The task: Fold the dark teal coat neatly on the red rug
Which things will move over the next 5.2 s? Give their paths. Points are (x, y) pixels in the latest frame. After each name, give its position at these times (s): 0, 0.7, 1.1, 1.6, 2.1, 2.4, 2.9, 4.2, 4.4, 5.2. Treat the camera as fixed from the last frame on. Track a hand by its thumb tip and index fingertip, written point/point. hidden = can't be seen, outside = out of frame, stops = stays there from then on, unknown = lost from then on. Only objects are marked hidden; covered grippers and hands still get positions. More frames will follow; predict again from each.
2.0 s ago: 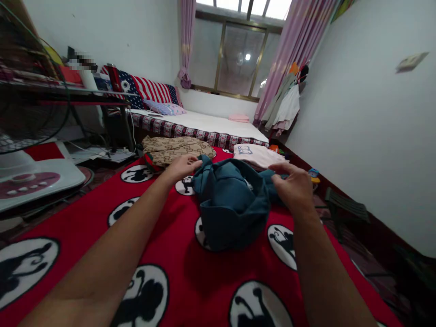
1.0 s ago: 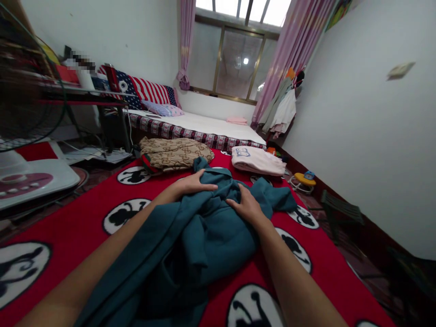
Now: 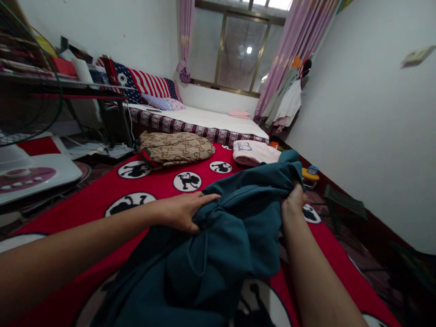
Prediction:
dark teal coat: (218, 236) (201, 179) (205, 175) (214, 217) (213, 217) (207, 217) (212, 213) (211, 213) (211, 213) (217, 209)
left hand: (198, 231)/(221, 196) (210, 214)/(210, 191) (174, 211)/(197, 203) (135, 251)/(165, 230) (212, 191)/(209, 188) (212, 190)/(209, 188) (212, 191)/(213, 188) (190, 173)/(178, 157) (189, 188)/(186, 170) (222, 197)/(222, 189)
right hand: (294, 179)/(296, 183) (251, 191)/(250, 179) (258, 196)/(248, 190) (291, 152)/(275, 167) (233, 217)/(230, 194) (226, 214)/(227, 209) (260, 160)/(263, 150) (246, 193)/(262, 177) (245, 196)/(255, 183) (244, 189)/(250, 175)

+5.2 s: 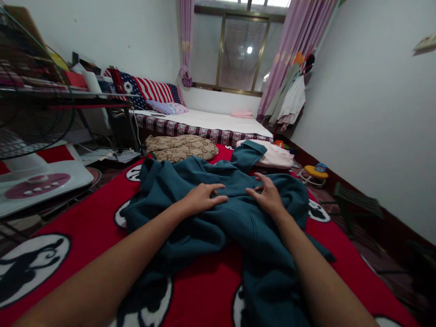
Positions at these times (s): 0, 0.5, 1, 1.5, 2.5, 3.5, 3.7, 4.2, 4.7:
dark teal coat: (221, 209) (224, 218) (220, 210) (228, 211) (228, 213) (248, 198) (252, 198) (258, 208) (218, 218)
left hand: (225, 196)/(225, 189) (230, 207)/(230, 209) (198, 186)/(192, 180) (218, 192)/(216, 175) (217, 195)/(212, 179) (179, 155)/(170, 144) (198, 167)/(188, 146) (219, 222)/(230, 231) (143, 193)/(150, 199)
right hand: (248, 188)/(254, 174) (248, 196)/(246, 196) (241, 204)/(244, 192) (254, 184)/(255, 186) (250, 187)/(251, 190) (295, 187)/(298, 183) (287, 183)/(289, 181) (276, 193)/(275, 174) (245, 201)/(242, 179)

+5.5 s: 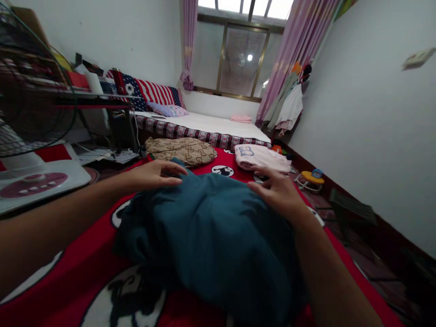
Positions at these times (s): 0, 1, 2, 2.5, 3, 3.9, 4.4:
dark teal coat: (215, 232) (212, 252) (231, 202) (229, 207) (220, 208) stops
right hand: (248, 186)/(250, 170) (268, 219)/(267, 220) (275, 231)/(283, 209) (290, 223)/(289, 214) (266, 266)/(246, 251) (313, 260)/(301, 262) (314, 260)/(307, 270)

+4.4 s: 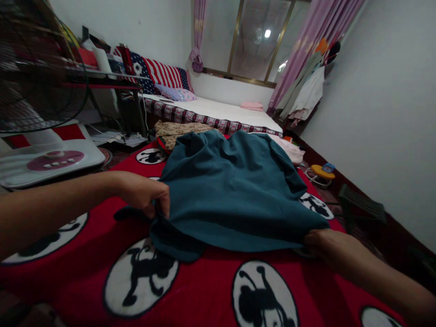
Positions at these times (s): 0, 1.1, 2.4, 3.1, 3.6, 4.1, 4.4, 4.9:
dark teal coat: (232, 193) (237, 168) (230, 181) (233, 190) (234, 197) (231, 199) (232, 197) (232, 213)
left hand: (147, 216)/(161, 227) (225, 184)/(238, 174) (210, 241)/(213, 247) (230, 268)/(232, 270) (210, 212)/(213, 216) (177, 201)/(181, 212) (157, 201)/(159, 211) (175, 218)/(197, 195)
right hand: (320, 248)/(312, 256) (279, 215)/(266, 211) (286, 245)/(273, 239) (243, 273)/(243, 281) (276, 223)/(270, 219) (258, 222)/(255, 205) (281, 215)/(273, 211) (337, 254)/(322, 242)

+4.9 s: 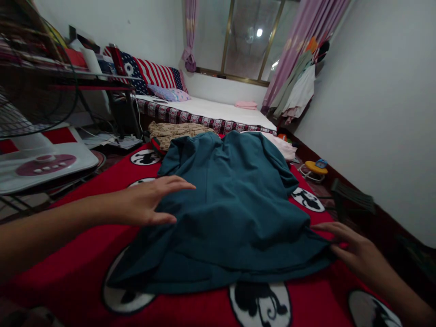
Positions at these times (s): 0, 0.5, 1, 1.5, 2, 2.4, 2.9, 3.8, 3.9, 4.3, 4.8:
dark teal coat: (228, 211) (229, 215) (227, 205) (229, 200) (230, 196) (229, 193) (230, 199) (232, 203) (231, 202) (231, 193) (228, 186)
folded tan patterned garment: (176, 133) (176, 133) (176, 133) (176, 133) (176, 133) (176, 133) (176, 133) (176, 133) (176, 133) (185, 134) (187, 129)
left hand: (171, 217)/(192, 194) (168, 213)/(176, 213) (204, 170)/(201, 158) (201, 169)/(200, 159) (201, 168)/(201, 161) (202, 167)/(202, 161) (195, 173)/(206, 172) (187, 163)/(190, 161) (183, 158)/(190, 152) (187, 152)/(197, 139) (190, 139)/(198, 133)
right hand: (327, 244)/(314, 233) (322, 247)/(315, 239) (263, 184)/(272, 175) (266, 184)/(271, 179) (266, 184)/(270, 179) (261, 186)/(268, 180) (272, 192)/(271, 187) (287, 186)/(284, 184) (288, 177)/(287, 171) (234, 182)/(231, 177) (233, 186)/(229, 179)

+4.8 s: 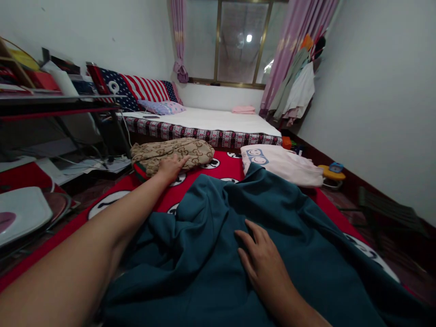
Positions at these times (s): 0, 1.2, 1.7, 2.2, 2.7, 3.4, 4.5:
dark teal coat: (235, 245) (230, 274) (238, 267) (234, 261) (240, 268) (241, 259) (232, 286)
left hand: (178, 166)/(188, 156) (136, 208)/(130, 202) (195, 179)/(189, 174) (202, 177)/(208, 170) (241, 211)/(232, 200) (237, 219)/(231, 202) (201, 197)/(205, 176)
right hand: (243, 247)/(235, 232) (238, 242)/(234, 229) (239, 240)/(236, 228) (251, 230)/(251, 211) (253, 228)/(254, 210) (276, 193)/(282, 181) (283, 261)/(270, 262)

